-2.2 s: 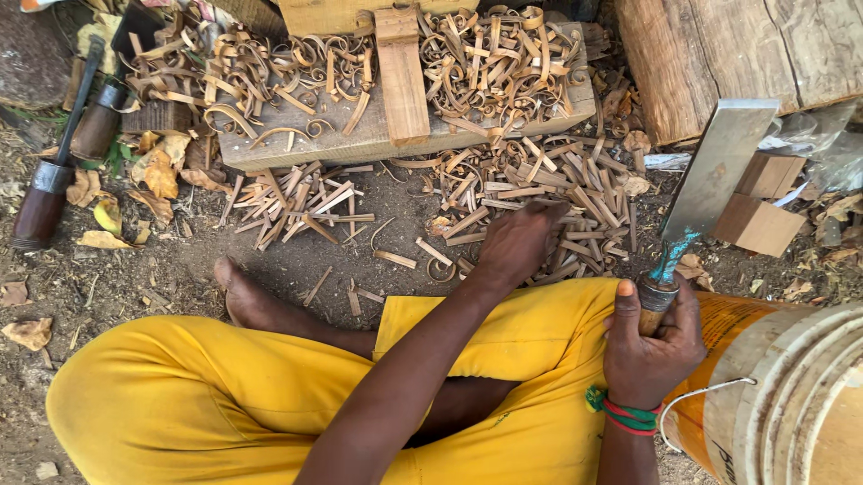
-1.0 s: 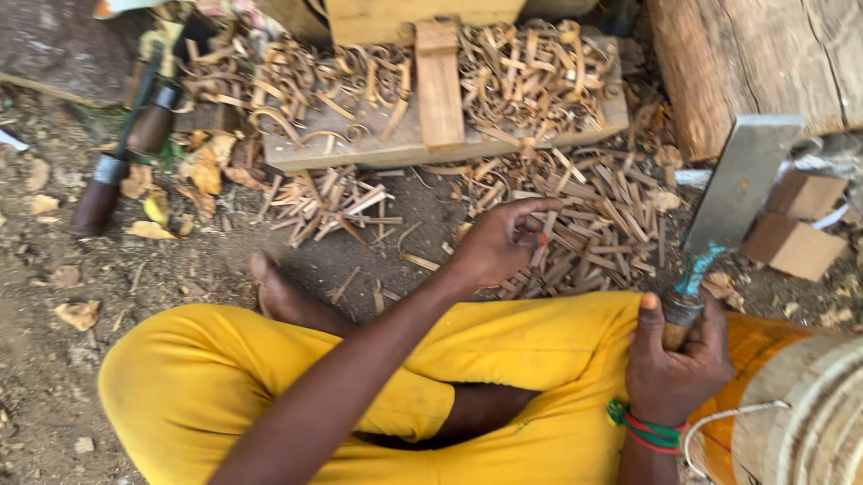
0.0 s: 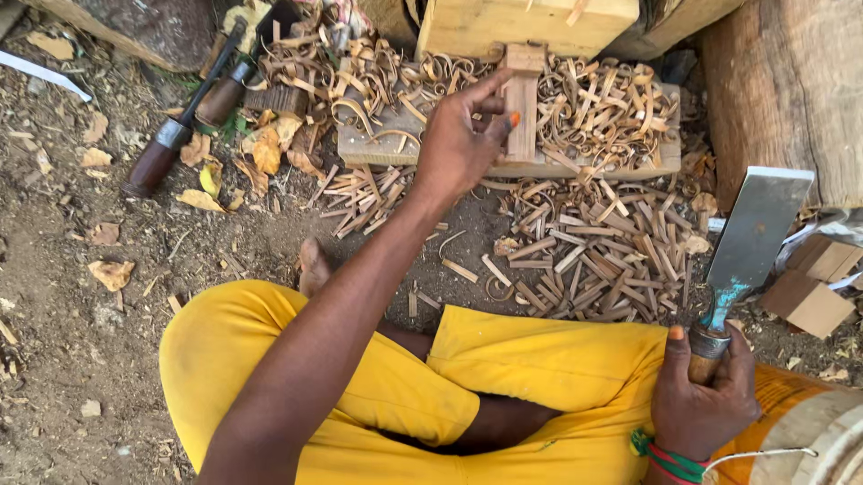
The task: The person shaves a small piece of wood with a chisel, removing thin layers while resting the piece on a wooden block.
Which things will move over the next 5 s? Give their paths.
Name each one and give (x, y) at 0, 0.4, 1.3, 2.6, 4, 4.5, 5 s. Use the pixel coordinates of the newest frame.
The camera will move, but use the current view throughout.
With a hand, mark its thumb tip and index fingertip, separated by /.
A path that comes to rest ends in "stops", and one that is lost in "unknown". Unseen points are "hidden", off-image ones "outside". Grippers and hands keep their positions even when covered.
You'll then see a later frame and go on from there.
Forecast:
wide flat chisel with wooden handle: (732, 276) (674, 270) (572, 238) (544, 240) (534, 233) (524, 232) (525, 230)
left hand: (513, 122)/(513, 74) (517, 128)/(520, 103) (511, 142)/(514, 106) (499, 142)/(522, 116) (493, 151)/(519, 117) (477, 147)/(519, 116) (476, 148)/(518, 117)
right hand: (677, 333)/(713, 329) (630, 323)/(648, 299) (542, 298)/(565, 275) (529, 307)/(556, 276) (520, 308)/(544, 273) (513, 307)/(537, 273) (513, 310)/(537, 275)

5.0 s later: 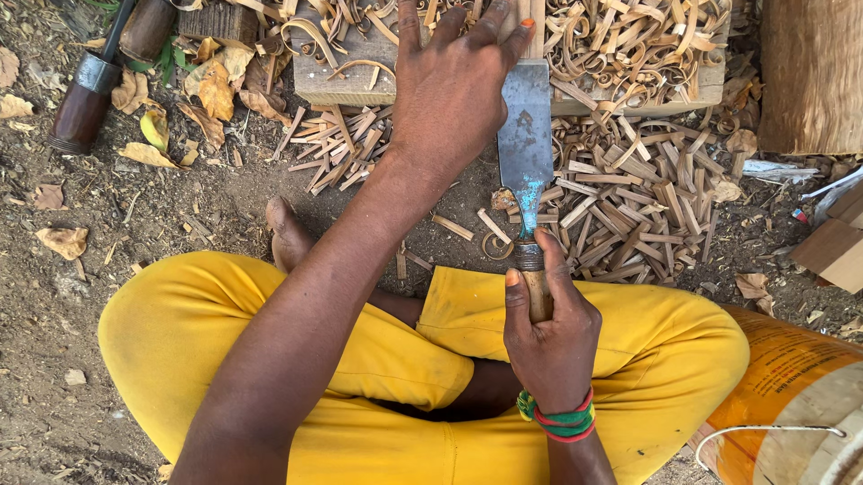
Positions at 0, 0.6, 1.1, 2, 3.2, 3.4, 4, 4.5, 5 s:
wide flat chisel with wooden handle: (527, 179) (542, 176) (531, 186) (533, 181) (536, 181) (537, 182) (540, 177) (531, 102) (599, 179)
left hand: (470, 77)/(522, 33) (474, 83)/(521, 34) (474, 88)/(528, 37) (475, 79)/(526, 29) (477, 75)/(526, 30) (479, 72)/(526, 29) (518, 151)/(524, 109) (524, 92)/(528, 28) (483, 49)/(529, 18)
right hand: (511, 272)/(540, 232) (536, 258)/(556, 227) (517, 270)/(539, 234) (522, 269)/(546, 234) (524, 270)/(547, 235) (525, 270)/(546, 232) (519, 271)/(537, 230) (511, 195)/(528, 143) (564, 257)/(583, 219)

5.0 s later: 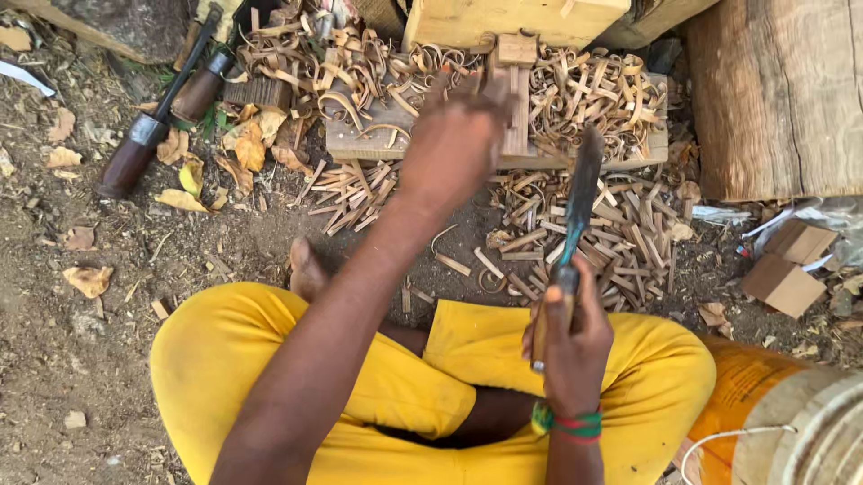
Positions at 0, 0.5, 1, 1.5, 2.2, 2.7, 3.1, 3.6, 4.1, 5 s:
wide flat chisel with wooden handle: (577, 222) (531, 232) (531, 231) (521, 229) (516, 223) (517, 223) (519, 226) (510, 227) stops
left hand: (477, 119)/(513, 96) (495, 138)/(507, 123) (487, 135)/(501, 107) (462, 136)/(505, 106) (473, 134)/(503, 104) (474, 134)/(503, 101) (482, 142)/(512, 122) stops
right hand: (553, 288)/(566, 256) (514, 304)/(534, 274) (511, 303)/(535, 270) (506, 303)/(530, 271) (503, 302)/(525, 268) (504, 304)/(524, 266) (506, 306)/(523, 263) (498, 309)/(518, 272) stops

